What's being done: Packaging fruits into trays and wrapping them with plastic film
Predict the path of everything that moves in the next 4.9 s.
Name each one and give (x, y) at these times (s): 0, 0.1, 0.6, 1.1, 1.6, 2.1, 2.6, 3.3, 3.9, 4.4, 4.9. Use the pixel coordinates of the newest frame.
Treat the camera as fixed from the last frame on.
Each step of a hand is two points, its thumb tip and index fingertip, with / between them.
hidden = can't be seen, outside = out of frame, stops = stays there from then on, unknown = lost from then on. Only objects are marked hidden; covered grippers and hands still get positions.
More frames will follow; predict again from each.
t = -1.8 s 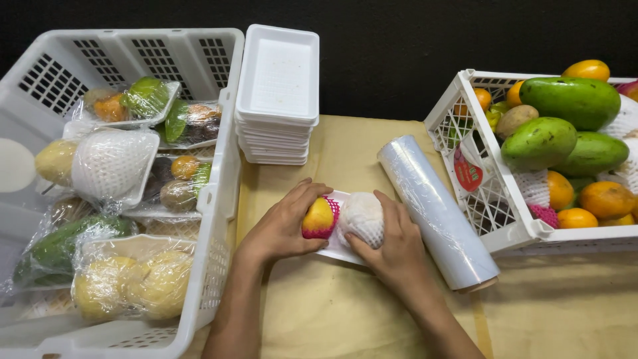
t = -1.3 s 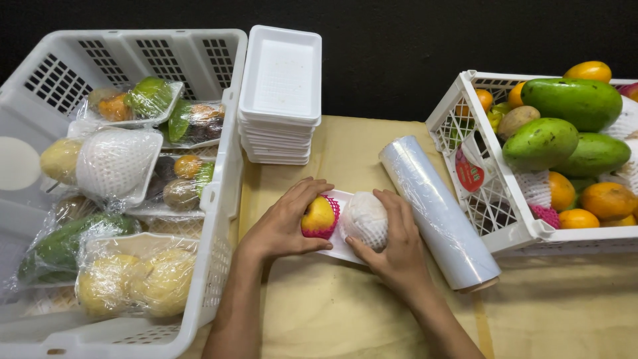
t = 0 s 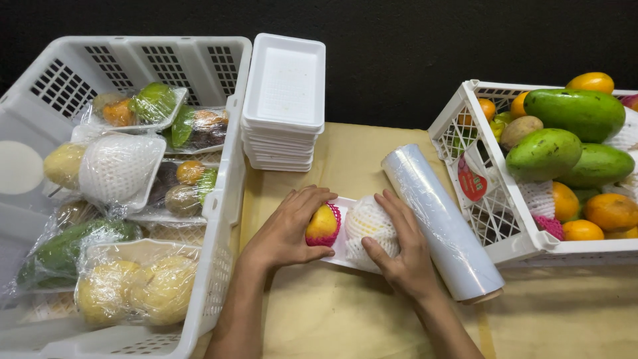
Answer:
apple in pink foam net: (321, 224) (321, 223) (322, 223) (331, 236) stops
pear in white foam net: (371, 229) (370, 228) (388, 239) stops
roll of plastic film: (442, 223) (442, 223) (442, 223) (438, 221) (435, 226) (459, 218) (469, 237) (462, 252) (472, 247) (496, 265) (479, 271)
left hand: (331, 256)/(335, 198) (332, 255)/(335, 200) (340, 251)/(338, 198) (368, 234)/(369, 198) (392, 232)/(396, 202) (424, 198)/(396, 170) (428, 180)/(423, 189) (428, 235)/(408, 220) (424, 241)/(413, 244) (432, 216)/(423, 217) (352, 191)/(338, 196)
right hand: (364, 237)/(377, 194) (359, 249)/(378, 198) (393, 232)/(398, 194) (445, 230)/(459, 193) (414, 212)/(445, 183) (442, 222)/(459, 190) (446, 245)/(479, 195) (466, 238)/(477, 194) (475, 232)/(477, 189) (515, 289)/(460, 220) (520, 287)/(459, 211)

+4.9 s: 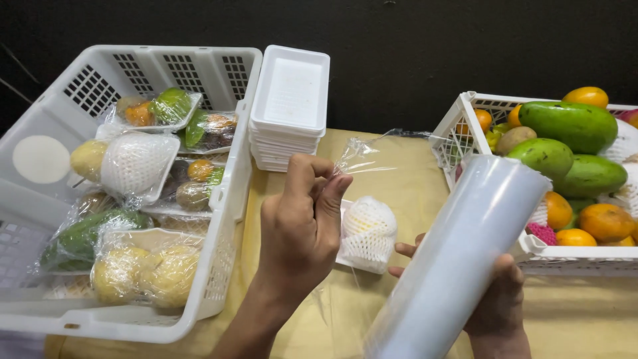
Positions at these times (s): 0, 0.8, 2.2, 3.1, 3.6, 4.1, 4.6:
roll of plastic film: (460, 262) (466, 263) (422, 239) (449, 235) (449, 248) (446, 252) (442, 249)
left hand: (340, 179)/(328, 184) (282, 179)/(275, 183) (260, 198)/(265, 191) (265, 203)/(273, 191) (265, 202)/(270, 189) (270, 212)/(274, 189) (335, 206)/(313, 185)
right hand: (491, 272)/(446, 209) (505, 295)/(464, 265) (429, 212)/(419, 181) (437, 212)/(479, 154) (426, 218)/(458, 175) (426, 219)/(447, 192) (389, 233)/(411, 200)

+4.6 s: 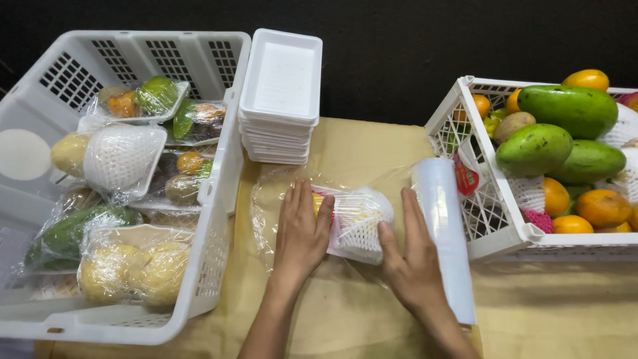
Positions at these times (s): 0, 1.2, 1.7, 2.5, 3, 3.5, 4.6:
left hand: (329, 197)/(305, 176) (339, 204)/(307, 181) (316, 197)/(293, 182) (269, 190)/(264, 185) (290, 178)/(299, 165) (285, 171)/(284, 170) (302, 206)/(291, 196)
right hand: (384, 224)/(406, 189) (369, 230)/(395, 202) (368, 229)/(395, 201) (363, 228)/(391, 202) (364, 229)/(392, 202) stops

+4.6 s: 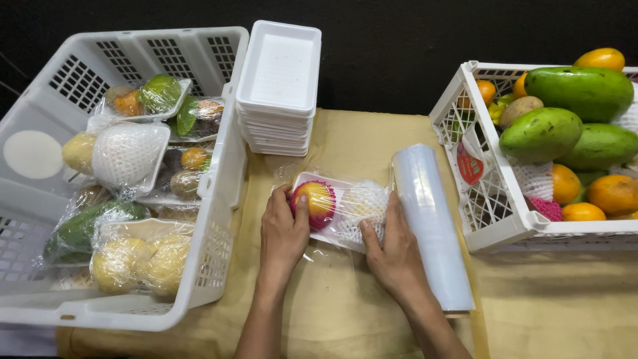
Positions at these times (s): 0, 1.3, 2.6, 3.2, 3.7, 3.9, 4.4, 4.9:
left hand: (301, 198)/(291, 189) (289, 192)/(293, 194) (280, 196)/(280, 192) (262, 223)/(261, 194) (275, 207)/(278, 194) (285, 202)/(287, 191) (288, 196)/(295, 194) (292, 194)/(297, 189)
right hand: (366, 223)/(394, 193) (361, 232)/(391, 197) (365, 236)/(394, 201) stops

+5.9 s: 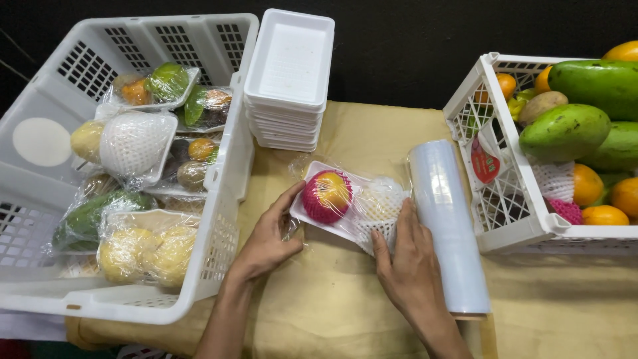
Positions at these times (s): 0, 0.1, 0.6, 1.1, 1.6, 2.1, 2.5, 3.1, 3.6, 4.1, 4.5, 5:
apple in pink foam net: (327, 196) (326, 199) (329, 193) (335, 185) (335, 191) (331, 200) (332, 210) stops
pear in white foam net: (381, 207) (381, 209) (380, 209) (384, 207) (386, 208) (384, 208) (383, 210) (385, 209) (386, 231) (379, 222) (382, 219) (384, 218)
left hand: (303, 234)/(305, 182) (314, 247)/(300, 183) (300, 215)/(310, 178) (311, 209)/(301, 180) (316, 218)/(306, 182) (306, 185)/(316, 186) (309, 193)/(311, 197) (295, 186)/(297, 194) (290, 188)/(299, 195) (275, 186)/(299, 194) (289, 206)/(290, 215) (295, 212)/(298, 212)
right hand: (376, 235)/(407, 200) (375, 235)/(408, 200) (375, 235)/(406, 201) (380, 235)/(411, 201) (383, 237)/(411, 202) (386, 238)/(411, 202) (387, 239)/(409, 202) (387, 239)/(412, 200) (330, 160)/(329, 146) (280, 159)/(286, 163) (280, 157)/(287, 162) (295, 170)/(304, 154)

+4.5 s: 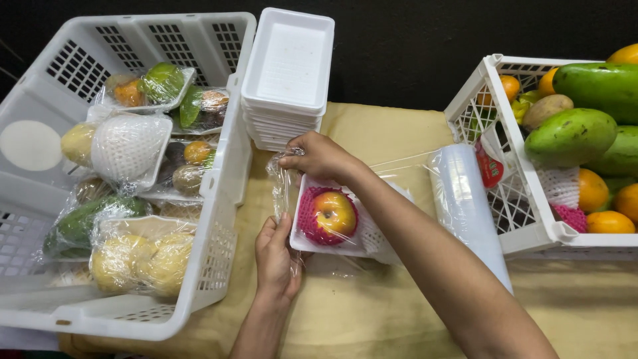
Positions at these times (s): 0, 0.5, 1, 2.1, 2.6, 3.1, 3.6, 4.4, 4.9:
apple in pink foam net: (329, 215) (329, 216) (332, 216) (336, 222) (325, 224) (307, 219) (313, 207) (338, 200) (346, 200)
pear in white foam net: (384, 227) (385, 225) (389, 222) (393, 224) (378, 222) (366, 215) (389, 200) (421, 190) (430, 187)
white foam tray: (353, 222) (355, 222) (358, 222) (362, 224) (350, 226) (335, 221) (348, 209) (376, 202) (388, 202)
roll of plastic film: (472, 227) (472, 227) (472, 227) (472, 227) (472, 227) (444, 235) (439, 237) (379, 261) (379, 261)
left hand: (287, 213)/(288, 222) (294, 218)/(296, 218) (306, 223)/(304, 207) (321, 196)/(328, 218) (302, 198)/(318, 211) (282, 196)/(299, 205) (284, 179)/(308, 191) (305, 173)/(332, 183) (312, 173)/(341, 184)
right hand: (278, 162)/(285, 168) (294, 175)/(303, 159) (301, 173)/(292, 171) (308, 170)/(297, 177) (322, 146)/(342, 164) (429, 187)/(437, 152) (453, 196)/(443, 175) (482, 172)/(407, 162) (466, 167)/(394, 163)

